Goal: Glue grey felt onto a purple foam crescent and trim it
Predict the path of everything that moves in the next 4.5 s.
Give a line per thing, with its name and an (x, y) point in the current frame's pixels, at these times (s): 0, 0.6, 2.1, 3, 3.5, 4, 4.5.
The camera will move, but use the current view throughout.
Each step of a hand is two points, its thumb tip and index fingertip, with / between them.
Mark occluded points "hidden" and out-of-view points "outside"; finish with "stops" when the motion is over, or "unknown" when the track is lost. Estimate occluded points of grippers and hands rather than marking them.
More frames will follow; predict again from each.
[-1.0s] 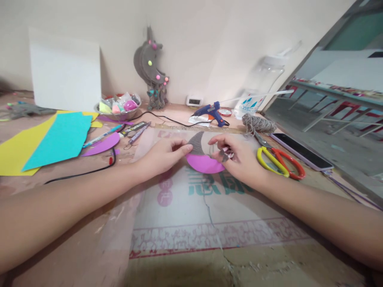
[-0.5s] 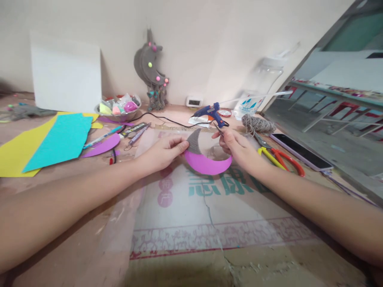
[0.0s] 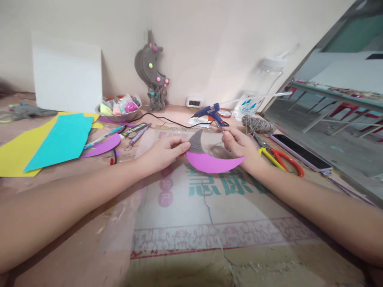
small metal thread snips: (221, 130) (210, 145) (208, 146) stops
right hand: (224, 130)/(216, 132) (212, 148)/(206, 143) (211, 149)/(206, 144) (210, 152)/(206, 146) stops

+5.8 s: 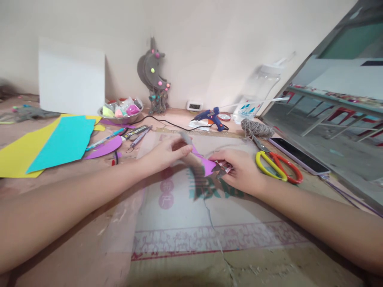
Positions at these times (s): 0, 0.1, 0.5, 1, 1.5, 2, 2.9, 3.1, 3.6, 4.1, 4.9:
purple foam crescent with grey tip: (205, 163) (201, 161) (196, 167) (195, 169) (194, 168) (196, 168) (192, 168) stops
small metal thread snips: (223, 170) (219, 176) (219, 164) (216, 160) (215, 154) (215, 153) (211, 146) (209, 149) (206, 152) stops
left hand: (195, 148)/(193, 151) (197, 148)/(191, 157) (194, 151)/(189, 157) (196, 153)/(188, 162) (195, 152)/(183, 162) (195, 152)/(184, 163) (192, 153)/(183, 161) stops
right hand: (214, 166)/(209, 163) (214, 167)/(208, 167) (214, 163)/(207, 156) (203, 161)/(204, 165) (203, 158)/(205, 159) (207, 154)/(208, 161) (213, 150)/(206, 142) (210, 152)/(205, 148) (208, 154)/(203, 149) stops

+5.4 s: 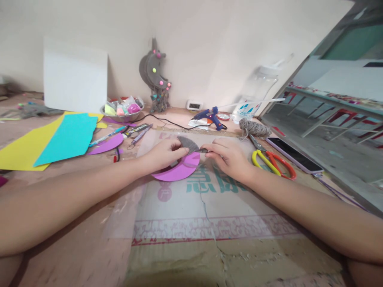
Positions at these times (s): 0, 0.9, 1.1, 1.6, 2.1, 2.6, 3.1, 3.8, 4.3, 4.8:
purple foam crescent with grey tip: (190, 165) (194, 167) (194, 167) (194, 167) (193, 170) (200, 166) (195, 168) (196, 171) (196, 170) (197, 167)
small metal thread snips: (205, 151) (202, 152) (206, 147) (206, 145) (205, 145) (214, 156) (213, 152) (218, 149) (219, 149) (221, 146)
left hand: (188, 150)/(180, 158) (193, 152)/(190, 161) (188, 143)/(183, 150) (187, 144)/(182, 150) (187, 153)/(187, 148) (190, 143)/(187, 146) (194, 156)/(184, 164) (195, 154)/(184, 163) (197, 157)/(185, 165) (193, 146)/(189, 155)
right hand: (206, 153)/(201, 149) (202, 157)/(197, 150) (203, 152)/(202, 144) (204, 149)/(203, 143) (204, 150)/(202, 145) (200, 157)/(201, 164) (200, 154)/(203, 160) (202, 150)/(207, 158) (203, 150)/(207, 155) (205, 147)/(209, 152)

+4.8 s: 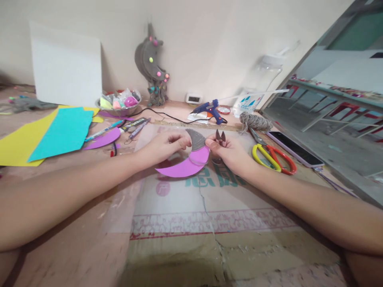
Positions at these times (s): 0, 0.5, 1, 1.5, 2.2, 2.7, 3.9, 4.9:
left hand: (192, 139)/(188, 149) (187, 135)/(183, 145) (193, 144)/(185, 152) (192, 142)/(185, 152) (188, 151)/(186, 157) (192, 148)/(188, 153) (188, 152)/(185, 157) (153, 117)/(150, 121)

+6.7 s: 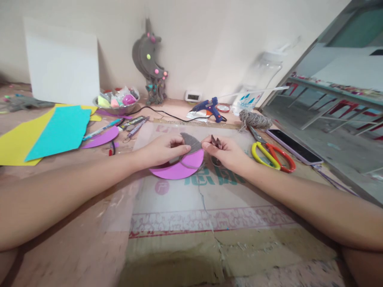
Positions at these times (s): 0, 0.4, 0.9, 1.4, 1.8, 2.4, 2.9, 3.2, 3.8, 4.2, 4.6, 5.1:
small metal thread snips: (216, 143) (220, 139) (211, 138) (211, 144) (207, 144) (211, 147) (213, 146) (210, 146) (210, 149) (213, 144) (211, 138) (204, 149)
left hand: (192, 147)/(180, 155) (191, 147)/(180, 154) (189, 148)/(180, 154) (188, 147)/(187, 149) (192, 147)/(183, 154) (191, 149)/(183, 157) (195, 150)/(183, 156) (190, 155)/(184, 159) (191, 160)/(193, 162) (194, 161)/(187, 160) stops
right hand: (201, 143)/(206, 151) (205, 139)/(203, 146) (212, 140)/(204, 134) (211, 146)/(205, 142) (208, 147)/(201, 142) (197, 152)/(202, 156) (197, 150)/(205, 155) (198, 150)/(201, 153) (197, 150)/(202, 157) (198, 146)/(204, 153) (210, 144)/(202, 142) (208, 152)/(207, 146)

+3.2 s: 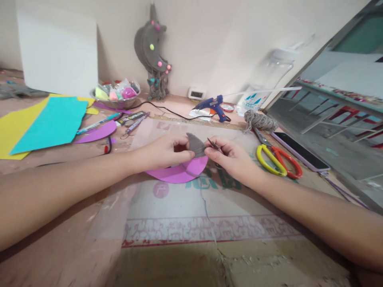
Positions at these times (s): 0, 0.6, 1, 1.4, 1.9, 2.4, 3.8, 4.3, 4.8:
small metal thread snips: (215, 147) (215, 151) (219, 145) (217, 138) (208, 150) stops
left hand: (193, 155)/(186, 159) (194, 161)/(195, 163) (197, 162)/(189, 161) stops
right hand: (202, 151)/(205, 154) (200, 151)/(206, 159) (202, 147)/(208, 154) (216, 145)/(207, 142) (212, 154)/(211, 146) (212, 154)/(210, 148) (212, 156)/(209, 150) stops

